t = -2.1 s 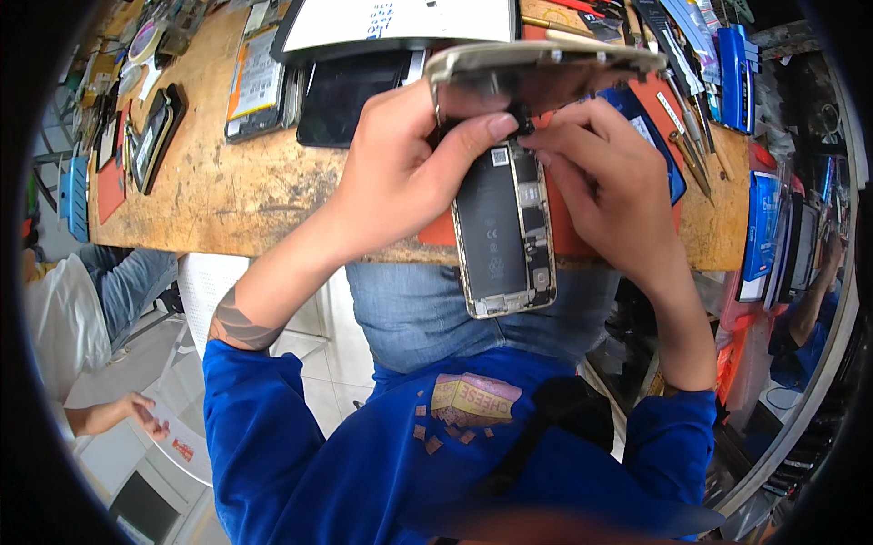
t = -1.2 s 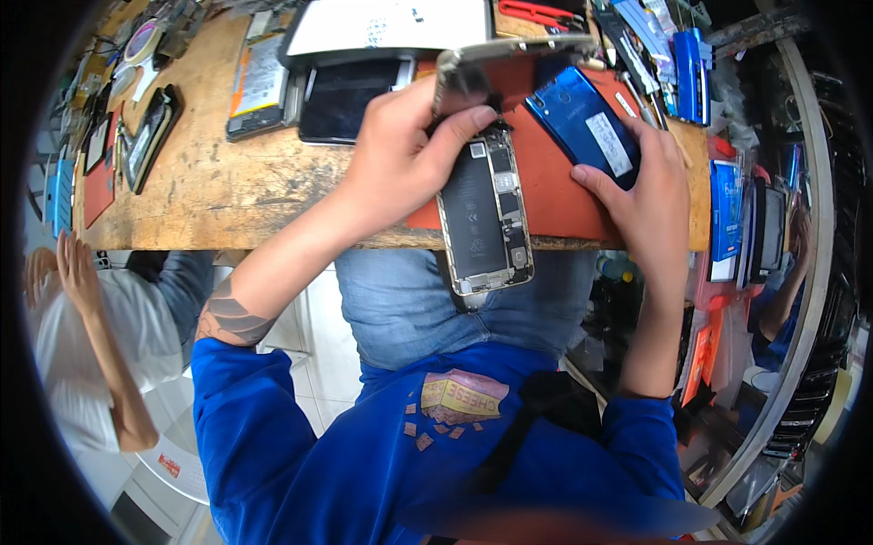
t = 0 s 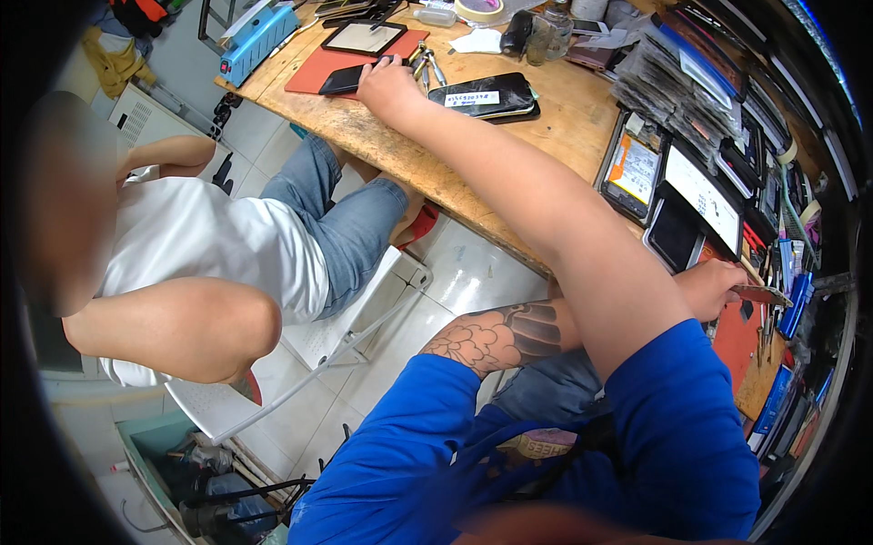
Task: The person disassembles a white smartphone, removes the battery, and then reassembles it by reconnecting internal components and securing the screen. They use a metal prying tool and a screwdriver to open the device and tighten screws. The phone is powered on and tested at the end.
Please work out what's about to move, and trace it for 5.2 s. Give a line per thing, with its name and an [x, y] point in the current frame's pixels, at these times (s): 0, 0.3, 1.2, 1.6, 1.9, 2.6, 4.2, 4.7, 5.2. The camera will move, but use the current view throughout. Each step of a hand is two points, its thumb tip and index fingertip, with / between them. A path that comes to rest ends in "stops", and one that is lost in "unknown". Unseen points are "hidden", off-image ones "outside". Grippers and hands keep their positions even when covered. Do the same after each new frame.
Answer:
white smartphone screen assembly: [761, 293] [756, 283] [698, 271] [695, 290] [698, 296] [695, 317] [713, 274] [727, 274] [731, 275]
blue smartphone: [348, 79] [354, 78] [410, 80] stops
left hand: [731, 304]/[737, 293] [733, 292]/[742, 277] [698, 291]/[707, 277] [701, 292]/[713, 283] [702, 293]/[716, 283] [692, 303]/[718, 289] [705, 294]/[706, 285] [709, 294]/[710, 285] [708, 292]/[711, 280]
right hand: [375, 86]/[370, 62] [391, 94]/[391, 80] [696, 335]/[714, 312] [680, 349]/[705, 313] [681, 349]/[703, 311] [675, 353]/[698, 314] [703, 327]/[712, 308] stops

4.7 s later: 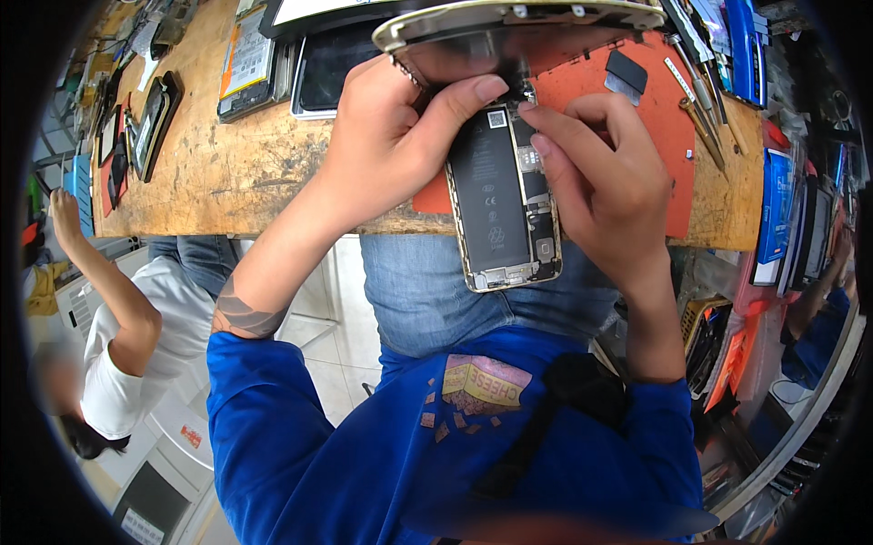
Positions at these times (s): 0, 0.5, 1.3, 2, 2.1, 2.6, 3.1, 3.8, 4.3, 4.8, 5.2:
white smartphone screen assembly: [516, 38] [527, 36] [519, 37] [520, 38] [520, 39] [519, 39] [506, 38] [504, 31] [514, 33] [508, 40] [494, 42]
left hand: [490, 94]/[492, 77] [489, 92]/[489, 67] [477, 88]/[469, 73] [474, 91]/[467, 74] [478, 90]/[469, 71] [477, 89]/[470, 72] [474, 87]/[469, 64] [477, 83]/[470, 66] [482, 81]/[481, 62] [484, 81]/[485, 61] [477, 79]/[477, 61]

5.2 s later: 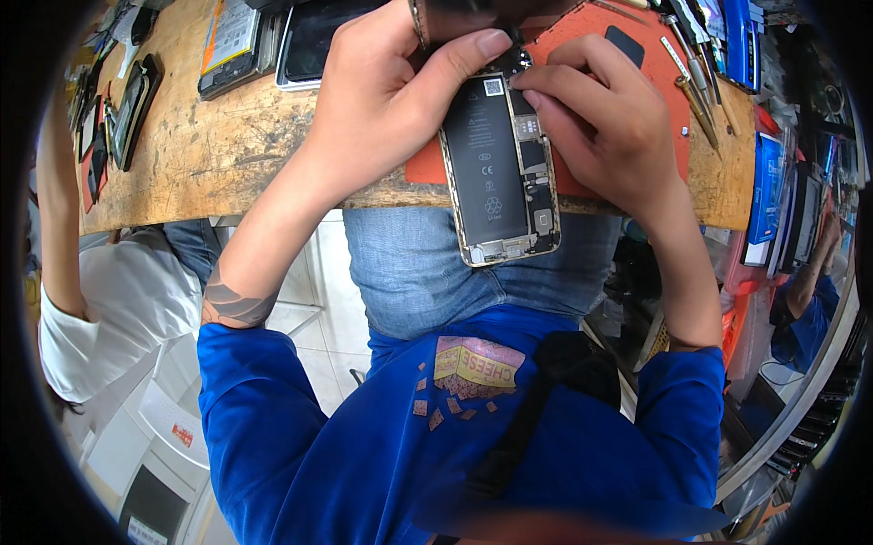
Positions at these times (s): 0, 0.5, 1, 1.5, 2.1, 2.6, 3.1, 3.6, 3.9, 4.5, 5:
opened smartphone body with battery: [498, 166] [498, 166] [500, 166] [503, 165] [500, 183] [503, 174] [498, 168] [497, 159] [498, 164] [501, 236] hidden
white smartphone screen assembly: [491, 12] [489, 13] [523, 13] [525, 14] [573, 29] [571, 25] [561, 6] [520, 44] [525, 61] [513, 143] [502, 156]
left hand: [473, 48]/[472, 31] [473, 48]/[473, 31] [483, 57]/[487, 38] [488, 54]/[490, 39] [512, 62]/[534, 29] [517, 63]/[531, 25] [508, 57]/[516, 34] [490, 64]/[501, 34] [485, 71]/[503, 39] [463, 110]/[507, 65] [411, 119]/[506, 74]
right hand: [539, 98]/[528, 83] [526, 106]/[529, 91] [536, 107]/[532, 80] [547, 105]/[530, 79] [535, 113]/[532, 81] [541, 112]/[534, 81] [530, 120]/[526, 87] [542, 114]/[552, 102] [544, 113]/[549, 112] [535, 116]/[549, 107] [536, 111]/[547, 108]

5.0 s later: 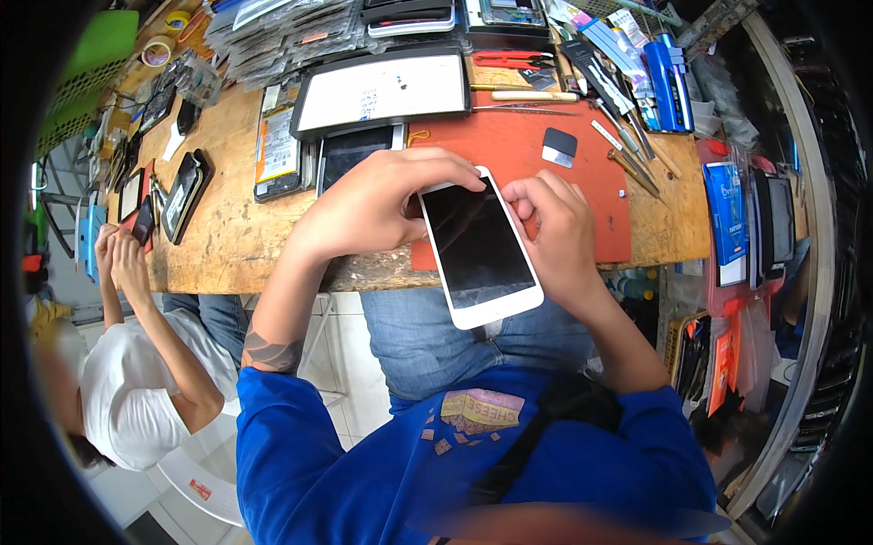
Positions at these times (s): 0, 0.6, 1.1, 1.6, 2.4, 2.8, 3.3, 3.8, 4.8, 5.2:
opened smartphone body with battery: hidden hidden hidden hidden hidden [459, 295] [477, 258] [478, 258] [472, 249] [472, 248]
white smartphone screen assembly: [479, 245] [484, 251] [480, 254] [482, 252] [484, 242] [496, 240] [514, 191] [512, 189] [444, 151] [442, 137]
small metal bracket with blue sticker: hidden hidden hidden hidden hidden hidden hidden hidden [536, 208] [523, 258]
left hand: [413, 225]/[474, 185] [423, 228]/[474, 184] [425, 222]/[473, 178] [440, 222]/[477, 165] [441, 222]/[481, 150] [455, 229]/[496, 145] [456, 209]/[484, 127] [456, 201]/[480, 126] [439, 183]/[443, 164] [443, 183]/[441, 167]
right hand: [503, 207]/[510, 203] [506, 214]/[511, 207] [507, 215]/[512, 206] [506, 215]/[511, 206] [505, 292]/[509, 241] [548, 273]/[528, 207] [421, 84]/[428, 72] [433, 60]/[436, 59] [541, 222]/[560, 208] [535, 257]/[528, 242]

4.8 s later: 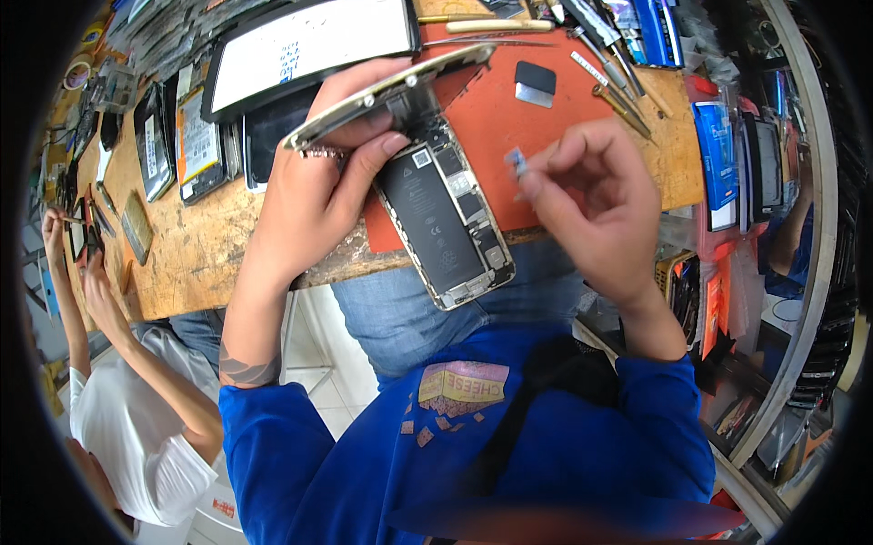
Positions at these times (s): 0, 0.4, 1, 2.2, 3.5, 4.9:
opened smartphone body with battery: [442, 218] [441, 215] [441, 217] [439, 218] [440, 179] [448, 182]
white smartphone screen assembly: [393, 101] [388, 85] [375, 90] [363, 93] [359, 71] [329, 60]
small metal bracket with blue sticker: [517, 162] [504, 220] [472, 226] [473, 226] hidden [406, 120]
left hand: [390, 142]/[393, 118] [396, 141]/[391, 121] [401, 137]/[395, 117] [398, 137]/[393, 119] [353, 110]/[272, 56] [381, 122]/[376, 117]
right hand: [525, 179]/[547, 160] [518, 218]/[508, 201] [499, 220]/[487, 210] [499, 264]/[494, 225] [496, 162]/[501, 161] [400, 124]/[398, 121]

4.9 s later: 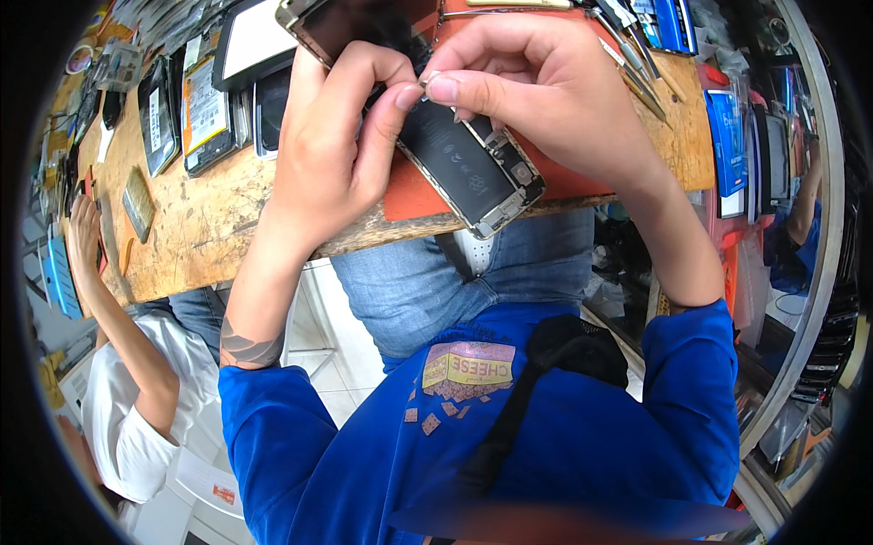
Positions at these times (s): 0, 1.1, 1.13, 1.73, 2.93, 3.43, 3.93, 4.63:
opened smartphone body with battery: [467, 150] [467, 169] [468, 170] [460, 148] stops
white smartphone screen assembly: [348, 25] [460, 16] [460, 16] [372, 24] [353, 38] [356, 40] [354, 38] [350, 34]
gold screwdriver: [645, 95] hidden hidden hidden [575, 119] [570, 118] [570, 103] hidden
small metal bracket with blue sticker: [427, 84] hidden hidden hidden [526, 105] stops
left hand: [399, 88]/[395, 83] [449, 109]/[438, 89] [449, 109]/[438, 89] [416, 94]/[418, 74] [402, 84]/[415, 60] [403, 86]/[415, 64] [418, 95]/[423, 72] [420, 98]/[425, 73]
right hand: [421, 87]/[419, 86] outside [524, 40]/[520, 28] [542, 100]/[538, 89] [565, 109]/[594, 51] [555, 116]/[584, 56] [574, 88]/[591, 44] [567, 72]/[559, 67]

